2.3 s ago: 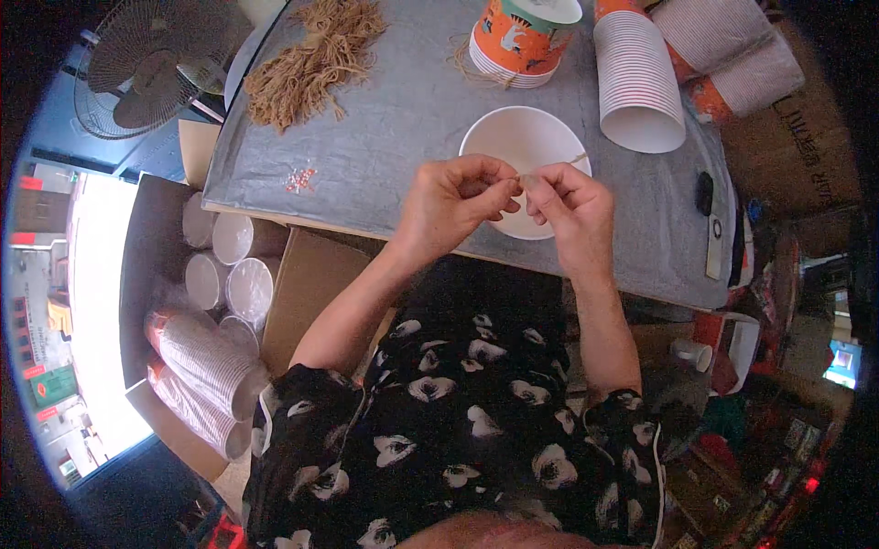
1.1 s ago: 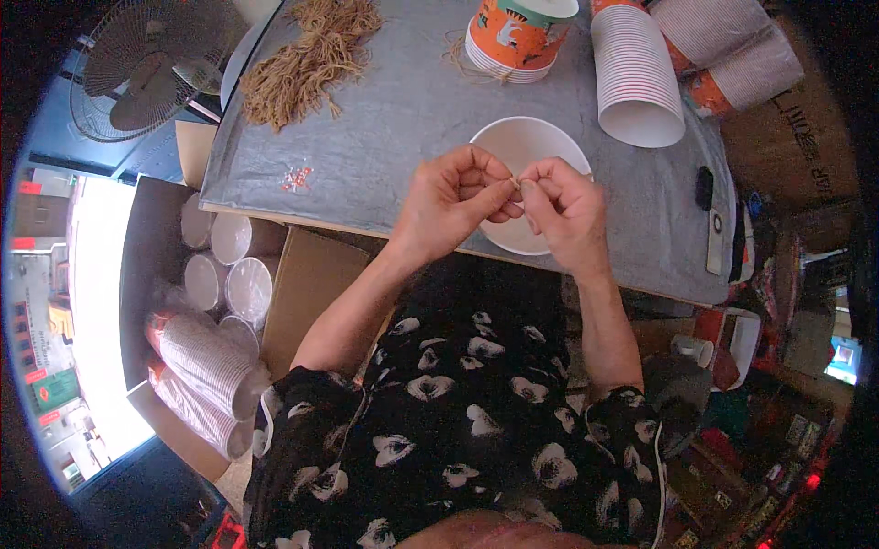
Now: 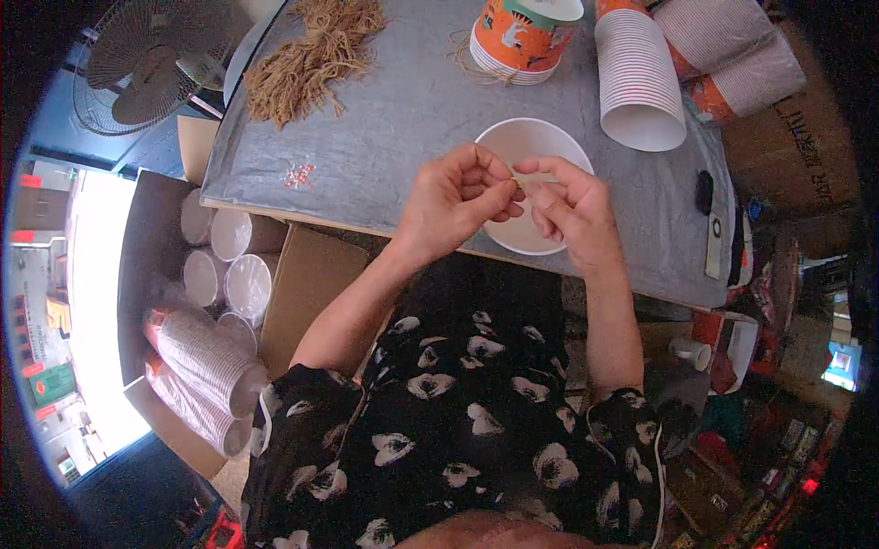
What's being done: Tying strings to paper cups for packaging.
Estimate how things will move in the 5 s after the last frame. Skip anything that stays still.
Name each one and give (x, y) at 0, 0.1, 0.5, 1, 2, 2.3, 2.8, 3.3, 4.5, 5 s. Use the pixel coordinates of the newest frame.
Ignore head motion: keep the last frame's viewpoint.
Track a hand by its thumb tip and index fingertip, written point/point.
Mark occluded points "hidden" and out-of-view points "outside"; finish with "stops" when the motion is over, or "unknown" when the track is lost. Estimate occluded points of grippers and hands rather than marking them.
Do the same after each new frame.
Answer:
orange printed paper cup: (533, 165) (532, 165) (530, 170) (534, 170) (535, 181) (537, 142) (616, 102) outside (526, 23) (523, 37)
piece of twine: (519, 180) (520, 180) (511, 176) (530, 176) (578, 166) (534, 128) (529, 51) (537, 24) hidden hidden
left hand: (509, 184)/(505, 180) (508, 184)/(504, 180) (508, 180)/(511, 177) (514, 182)/(526, 194) (490, 221)/(492, 214) (479, 155)/(490, 158) (539, 124)/(552, 113) outside (477, 37)/(476, 37) (467, 43)/(466, 37)
right hand: (532, 186)/(526, 184) (528, 187)/(517, 182) (535, 179)/(531, 180) (544, 168)/(542, 169) (631, 127)/(616, 132) (650, 105)/(651, 74) (685, 191)/(676, 136) (670, 0)/outside (520, 1)/outside (517, 2)/outside

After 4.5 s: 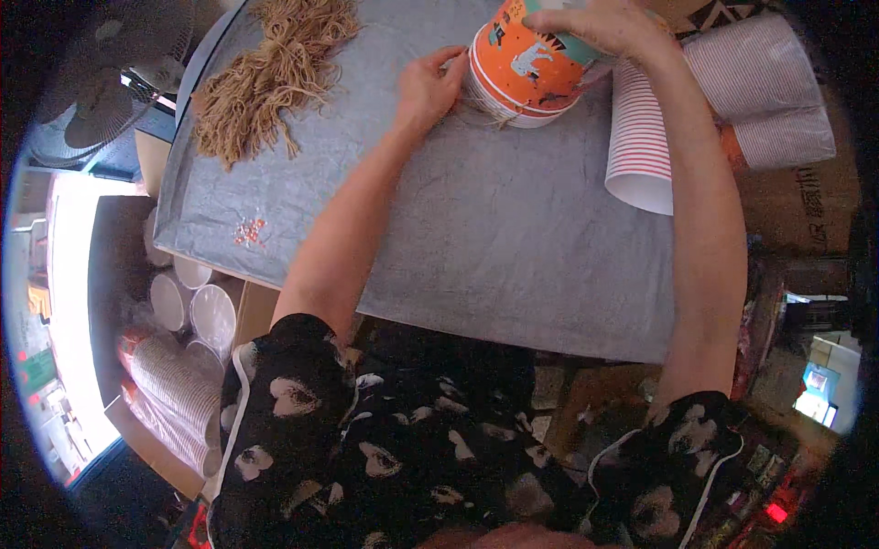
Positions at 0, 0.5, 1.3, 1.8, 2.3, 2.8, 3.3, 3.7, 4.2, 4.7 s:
orange printed paper cup: (533, 52) (527, 72) (522, 94) (520, 106) (523, 111) (529, 112) (534, 112) (539, 112) (531, 99) (537, 104)
stack of orange cups with twine handles: (519, 107) (519, 107) (519, 107) (543, 139) (546, 141) (533, 133) (529, 129) (532, 126) (520, 120) (530, 119)
left hand: (467, 57)/(466, 54) (454, 62)/(453, 53) (455, 80)/(448, 66) (489, 116)/(472, 96) (538, 120)/(473, 48) (542, 118)/(482, 50) (533, 113)/(481, 54) (537, 113)/(475, 46) stops
right hand: (531, 25)/outside (527, 26)/outside (504, 24)/outside (508, 30)/outside (509, 28)/outside (513, 29)/outside (515, 27)/outside (518, 24)/outside (522, 25)/outside (526, 29)/outside

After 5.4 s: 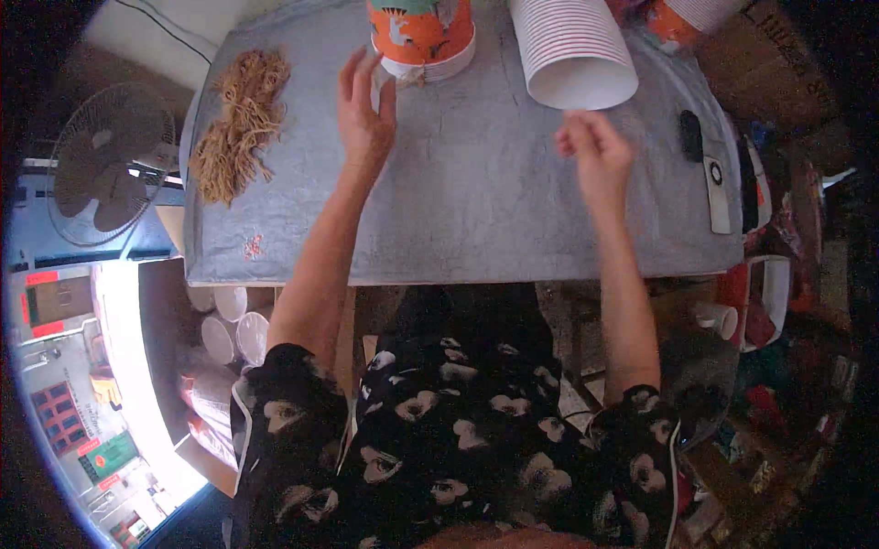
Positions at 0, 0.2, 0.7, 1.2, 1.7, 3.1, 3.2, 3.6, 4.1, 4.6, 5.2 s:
orange printed paper cup: (420, 27) (438, 26) (410, 117) (422, 163) (430, 162) (439, 160) (437, 160) (438, 161) (374, 90) (385, 32) (432, 34)
stack of orange cups with twine handles: (424, 55) (438, 51) (436, 144) (449, 183) (456, 180) (465, 177) (464, 177) (465, 180) (402, 107) (390, 59) (431, 60)
left hand: (394, 74)/(379, 52) (419, 14)/outside (350, 70)/(354, 71) (357, 112)/(357, 123) (368, 110)/(366, 123) (377, 106)/(375, 118) (372, 107)/(371, 120) (372, 107)/(371, 119) (282, 54)/(285, 62) (403, 18)/(377, 11) (441, 39)/(427, 24)
right hand: (573, 122)/(565, 115) (516, 126)/(504, 117) (531, 123)/(481, 108) (471, 179)/(461, 160) (474, 178)/(467, 160) (477, 184)/(471, 164) (477, 183)/(470, 165) (481, 179)/(473, 159) (446, 135)/(422, 159) (358, 148)/(345, 145) (476, 187)/(465, 184)

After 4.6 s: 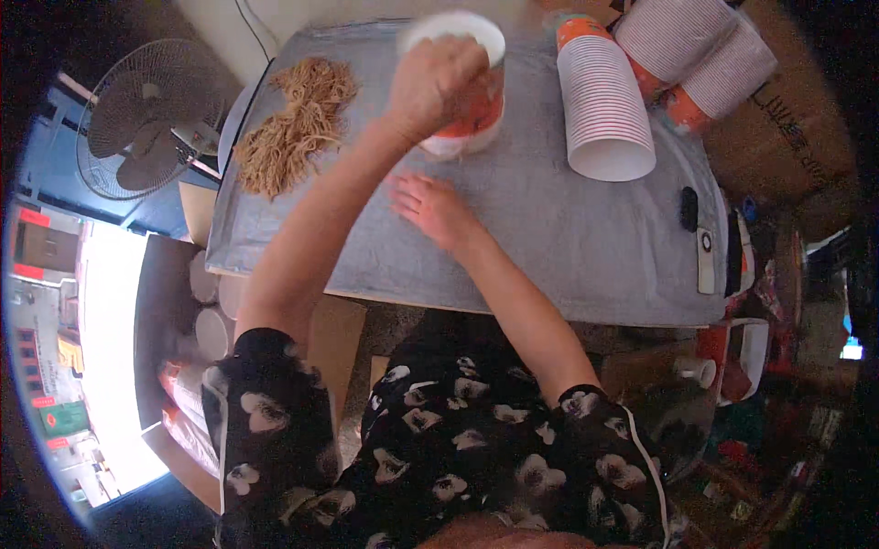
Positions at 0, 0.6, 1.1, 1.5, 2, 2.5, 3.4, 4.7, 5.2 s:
orange printed paper cup: (464, 82) (494, 92) (479, 100) stops
stack of orange cups with twine handles: (463, 107) (488, 114) (477, 117) stops
orange printed paper cup: hidden hidden (604, 156) (607, 155) (606, 203) (524, 253) (498, 246) (493, 248) (514, 252)
left hand: (494, 79)/(477, 66) (509, 101)/(502, 86) (575, 154)/(570, 141) (569, 145)/(564, 136) (550, 183)/(542, 170) (461, 232)/(467, 233) (441, 240)/(454, 229) (454, 233)/(459, 234) (299, 226)/(300, 222)
right hand: (418, 177)/(399, 171) (508, 231)/(498, 227) (638, 163)/(650, 155) (642, 164)/(649, 150) (653, 222)/(659, 176) (520, 293)/(572, 205) (494, 255)/(539, 194) (491, 253)/(533, 191) (516, 246)/(551, 190)

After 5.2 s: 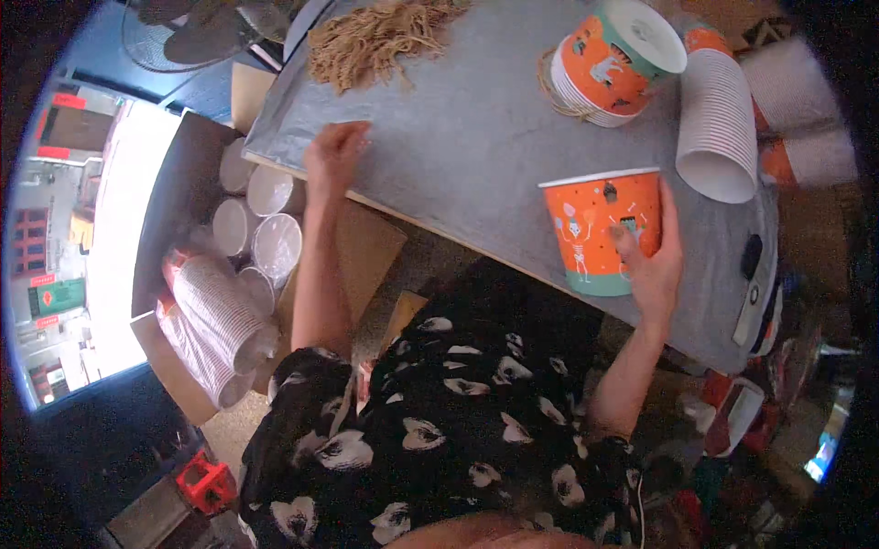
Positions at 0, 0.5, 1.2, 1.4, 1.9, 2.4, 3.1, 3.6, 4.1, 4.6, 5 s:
orange printed paper cup: (604, 231) (619, 252) (604, 253) (606, 252) (604, 253) (600, 251) (611, 239) (604, 174) stops
piece of twine: hidden hidden hidden hidden hidden hidden hidden hidden (409, 48) (474, 151) (489, 190)
left hand: (361, 129)/(363, 126) (326, 140)/(331, 126) (596, 199)/(602, 191) (601, 198)/(605, 192) (597, 195)/(600, 191) (584, 188)/(585, 191) (333, 127)/(332, 122) (335, 113)/(330, 108) (429, 73)/(423, 68) (505, 193)/(500, 195) (530, 255)/(529, 245)
right hand: (612, 226)/(657, 182) (620, 319)/(678, 252) (595, 318)/(667, 245) (594, 321)/(666, 244) (582, 326)/(661, 246) (582, 321)/(662, 243) (591, 298)/(670, 257) (588, 243)/(630, 223) (585, 241)/(613, 221) (557, 250)/(550, 243) (555, 241)/(540, 234)

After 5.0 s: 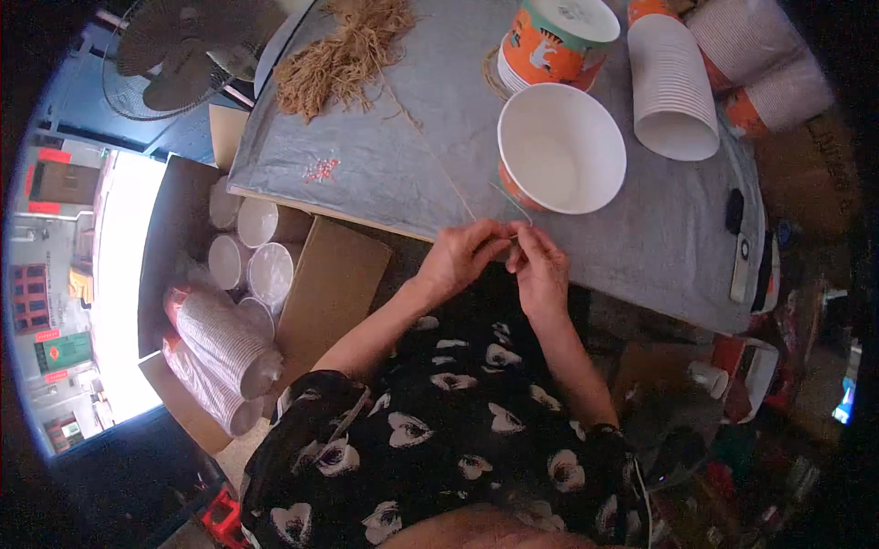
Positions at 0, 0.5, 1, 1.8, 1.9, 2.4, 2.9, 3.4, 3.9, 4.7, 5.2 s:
orange printed paper cup: (559, 151) (559, 151) (559, 151) (559, 151) (559, 151) (559, 151) (557, 185) (565, 204) (569, 205) (551, 157) (551, 150)
piece of twine: (456, 189) (458, 199) (456, 199) (449, 187) (449, 187) (521, 197) (583, 227) (553, 257) (552, 259) (572, 219) (572, 213)
left hand: (503, 244)/(501, 235) (514, 262)/(513, 241) (531, 265)/(537, 230) (516, 232)/(521, 233) (518, 236)/(518, 240) (531, 234)/(530, 226) (507, 253)/(523, 236) (506, 273)/(526, 253) (509, 273)/(528, 253) (529, 216)/(549, 214) (538, 212)/(554, 204)
right hand: (526, 228)/(512, 223) (543, 248)/(534, 240) (537, 263)/(536, 248) (540, 262)/(540, 253) (543, 258)/(545, 250) (625, 227)/(622, 216) (594, 226)/(595, 223) (566, 250)/(569, 252) (563, 254)/(566, 253) (598, 213)/(592, 206) (559, 222)/(554, 221)

